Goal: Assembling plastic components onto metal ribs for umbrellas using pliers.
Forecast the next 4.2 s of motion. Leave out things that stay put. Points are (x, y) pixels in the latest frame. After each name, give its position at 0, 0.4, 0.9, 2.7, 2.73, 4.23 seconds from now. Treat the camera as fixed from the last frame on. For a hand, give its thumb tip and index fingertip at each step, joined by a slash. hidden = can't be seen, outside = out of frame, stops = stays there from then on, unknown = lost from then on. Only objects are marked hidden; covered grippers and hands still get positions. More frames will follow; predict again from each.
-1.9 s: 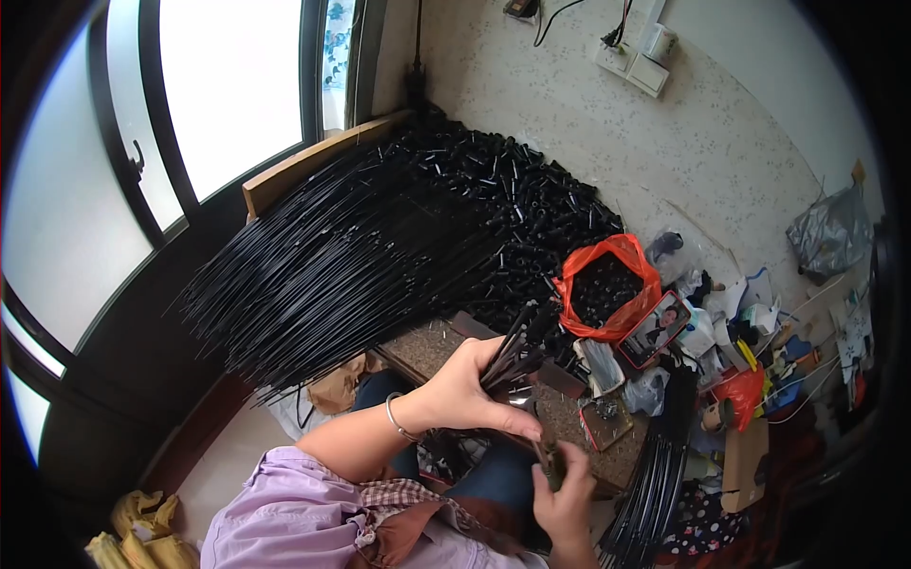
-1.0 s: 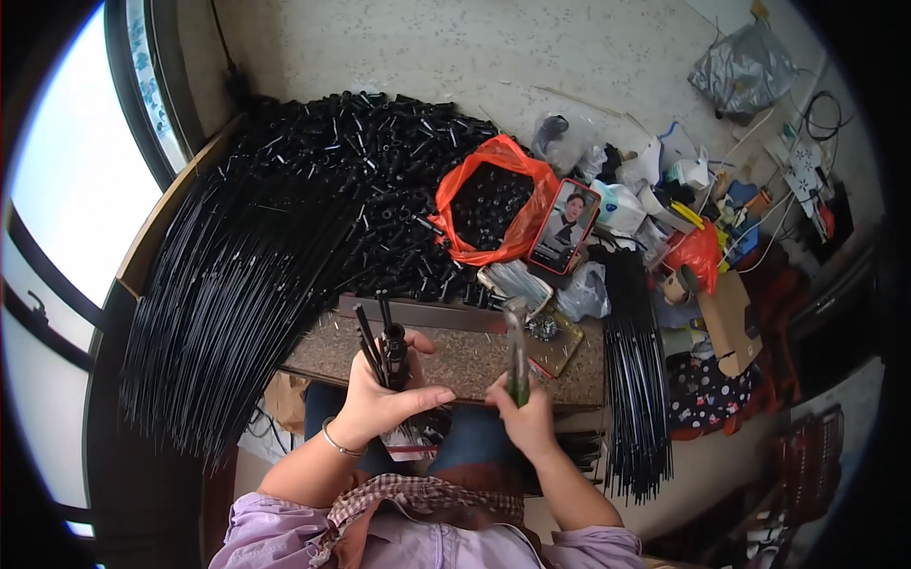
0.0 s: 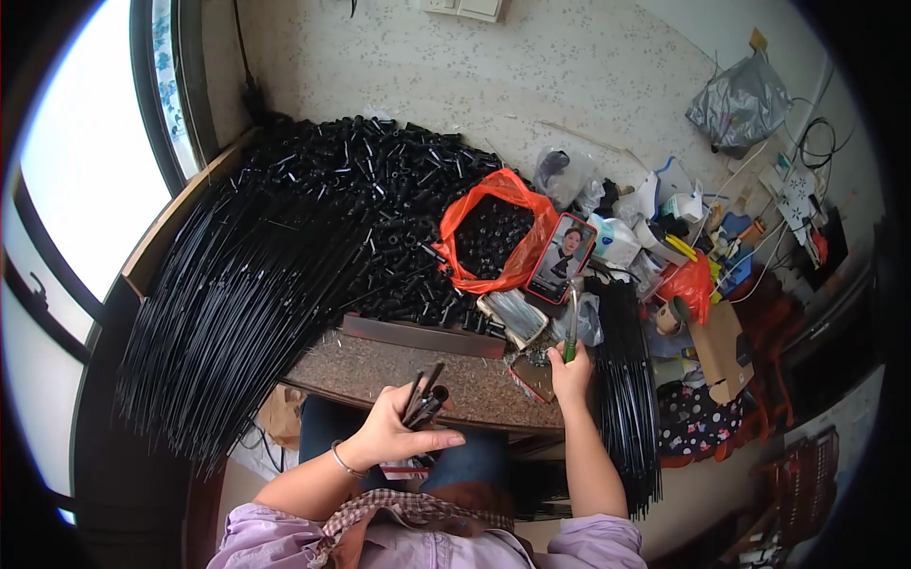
green-handled pliers: (572, 324) (585, 323) (599, 348) (506, 367) (506, 365) (569, 458)
black umbrella rib assembly with runner: (421, 410) (426, 435) (447, 446) (437, 382) (436, 380) (445, 434)
left hand: (456, 440)/(445, 407) (465, 462)/(455, 436) (507, 472)/(503, 392) (474, 415)/(474, 375) (473, 416)/(472, 376) (487, 462)/(460, 378)
right hand: (551, 351)/(560, 350) (553, 345)/(561, 345) (546, 358)/(555, 355) (538, 367)/(538, 362) (538, 368)/(537, 362) (457, 442)/(488, 433)

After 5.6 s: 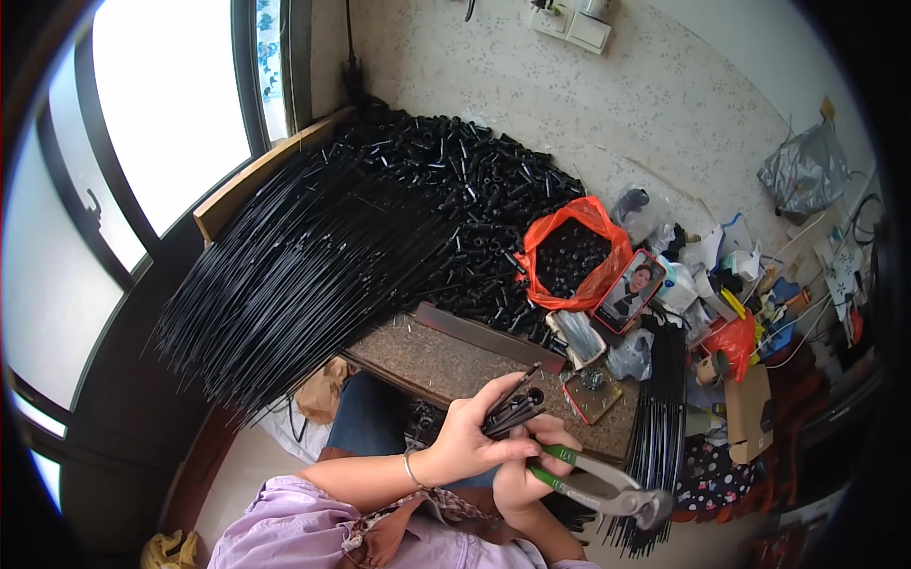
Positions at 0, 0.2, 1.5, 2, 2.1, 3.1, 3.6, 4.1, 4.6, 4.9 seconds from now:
green-handled pliers: (601, 486) (608, 405) (518, 440) (542, 403) (542, 406) (553, 399) stops
black umbrella rib assembly with runner: (510, 415) (501, 424) (455, 378) (442, 383) (440, 387) (503, 453) (520, 437) (538, 401) (520, 408) (474, 440)
small black plastic cap: hidden hidden hidden hidden hidden hidden hidden hidden (537, 335) (513, 396)
left hand: (537, 455)/(526, 373) (520, 470)/(546, 400) (507, 426)/(486, 392) (485, 407)/(470, 397) (480, 411)/(463, 401) (459, 457)/(446, 482) (533, 439)/(529, 423) (529, 285)/(526, 278) (528, 327)/(539, 323) (503, 394)/(516, 381)
right hand: (511, 429)/(540, 434) (503, 435)/(541, 413) (505, 473)/(514, 435) (545, 429)/(560, 427) (545, 429)/(562, 427) (596, 426)/(583, 411) (542, 434)/(546, 418) (591, 372)/(586, 362) (566, 386)/(560, 377) (527, 419)/(525, 407)

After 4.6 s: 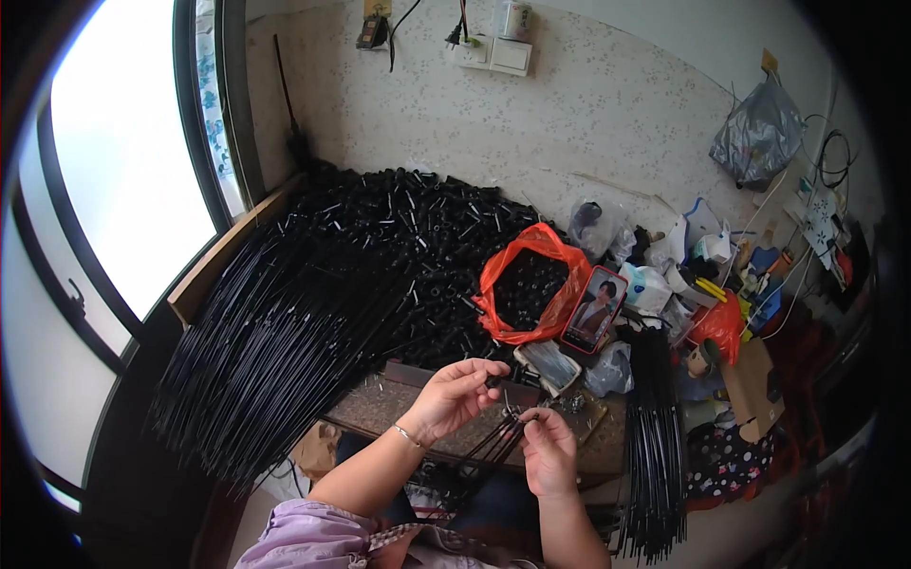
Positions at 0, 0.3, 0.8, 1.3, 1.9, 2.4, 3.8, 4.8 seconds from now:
green-handled pliers: (521, 425) (521, 425) (521, 425) (521, 425) (521, 425) (521, 425) (519, 450) (462, 497)
black umbrella rib assembly with runner: (487, 452) (441, 490) (440, 496) (475, 469) (469, 482) (464, 481) (443, 484) (386, 466)
small black plastic cap: (494, 380) (468, 446) (469, 469) (505, 444) (498, 457) (474, 474) (449, 472) (397, 442)
left hand: (484, 373)/(495, 367) (458, 446)/(470, 432) (450, 471)/(463, 466) (488, 459)/(481, 450) (486, 474)/(480, 458) (465, 482)/(494, 471) (475, 500)/(485, 480) (390, 420)/(429, 410)
right hand: (529, 424)/(523, 416) (487, 465)/(486, 453) (481, 478)/(483, 457) (507, 455)/(508, 433) (499, 469)/(505, 449) (475, 488)/(496, 433) (528, 485)/(531, 462) (510, 531)/(497, 530)

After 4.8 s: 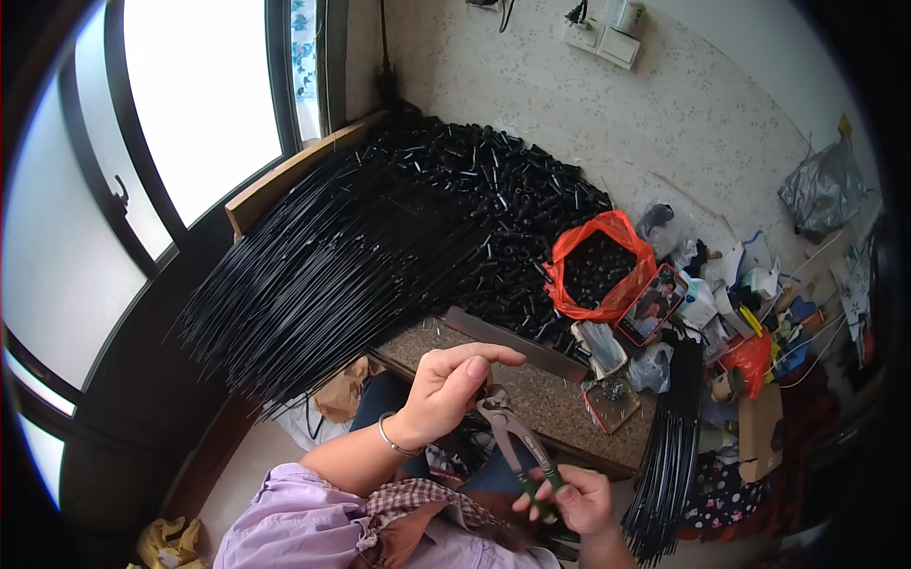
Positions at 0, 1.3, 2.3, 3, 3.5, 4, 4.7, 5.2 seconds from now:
green-handled pliers: (518, 452) (549, 425) (583, 398) (607, 371) (645, 396) (650, 414) (621, 380) (535, 464)
black umbrella rib assembly with runner: (463, 405) (479, 394) (499, 394) (514, 400) (547, 426) (532, 436) (519, 424) (496, 405)
small black plastic cap: (480, 381) (493, 375) (494, 381) (509, 391) (560, 416) (543, 427) (524, 414) (506, 391)
left hand: (483, 357)/(517, 355) (531, 446)/(533, 370) (540, 413)/(537, 373) (547, 418)/(547, 389) (589, 447)/(594, 382) (578, 465)/(578, 383) (559, 445)/(578, 383) (548, 422)/(545, 391)
right hand: (555, 495)/(538, 493) (552, 449)/(576, 421) (555, 428)/(560, 427) (609, 398)/(619, 389) (582, 422)/(596, 413) (560, 438)/(582, 426) (562, 438)/(572, 425) (539, 500)/(515, 470)

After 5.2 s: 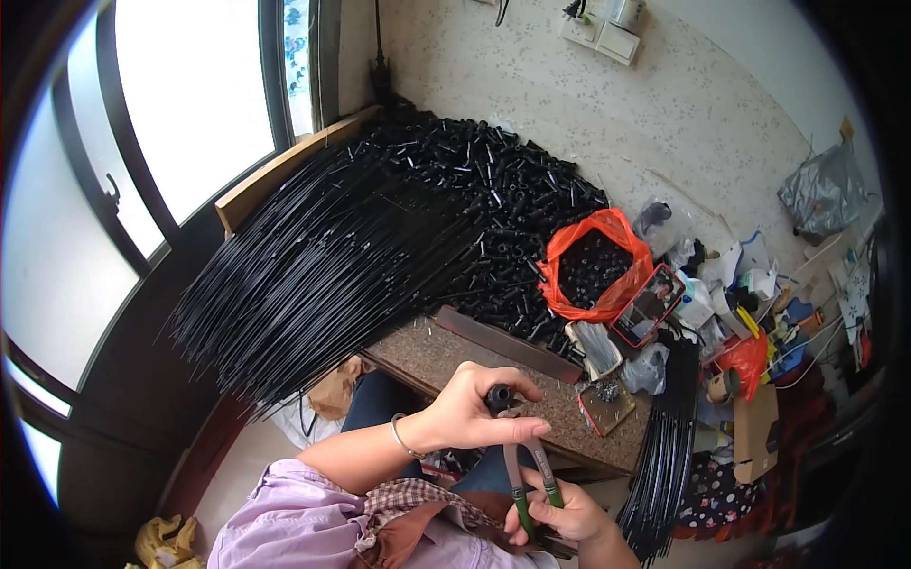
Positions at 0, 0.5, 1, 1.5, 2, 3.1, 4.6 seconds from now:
green-handled pliers: (528, 469) (516, 451) (488, 437) (542, 399) (554, 407) stops
black umbrella rib assembly with runner: (488, 413) (469, 402) (403, 422) (469, 442) (677, 361) (671, 442) hidden
small black plastic cap: (500, 397) (481, 386) (420, 399) (466, 422) (669, 184) hidden hidden
left hand: (542, 430)/(540, 397) (526, 413)/(518, 387) (464, 419)/(469, 377) (506, 443)/(515, 395) (476, 333)/(493, 263) (374, 317)/(380, 312) (294, 250)/(292, 252)
right hand: (531, 506)/(508, 474) (511, 483)/(510, 457) (488, 471)/(489, 442) (541, 427)/(564, 416) (645, 444)/(670, 423) (626, 296)/(669, 311) (548, 417)/(555, 403)

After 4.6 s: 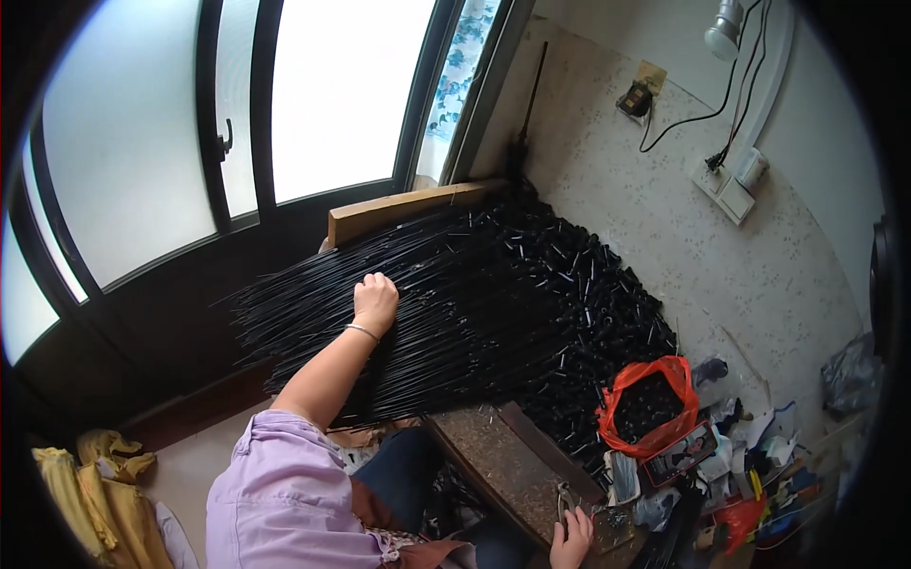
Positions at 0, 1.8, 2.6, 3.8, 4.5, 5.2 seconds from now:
bunch of thin black metal ribs: (382, 292) (415, 256) (624, 323) (649, 435) (638, 406) (593, 387)
single thin black metal rib: hidden hidden hidden (527, 381) (509, 281) hidden
left hand: (387, 288)/(383, 289) (432, 267)/(406, 253) (631, 337)/(614, 343) (537, 383)/(526, 383) (511, 287)/(516, 294) (620, 362)/(626, 353)
right hand: (557, 523)/(568, 513) (556, 526)/(567, 518) (568, 537)/(576, 528) (607, 492)/(601, 484) (614, 435)/(606, 440) (503, 537)/(497, 532)

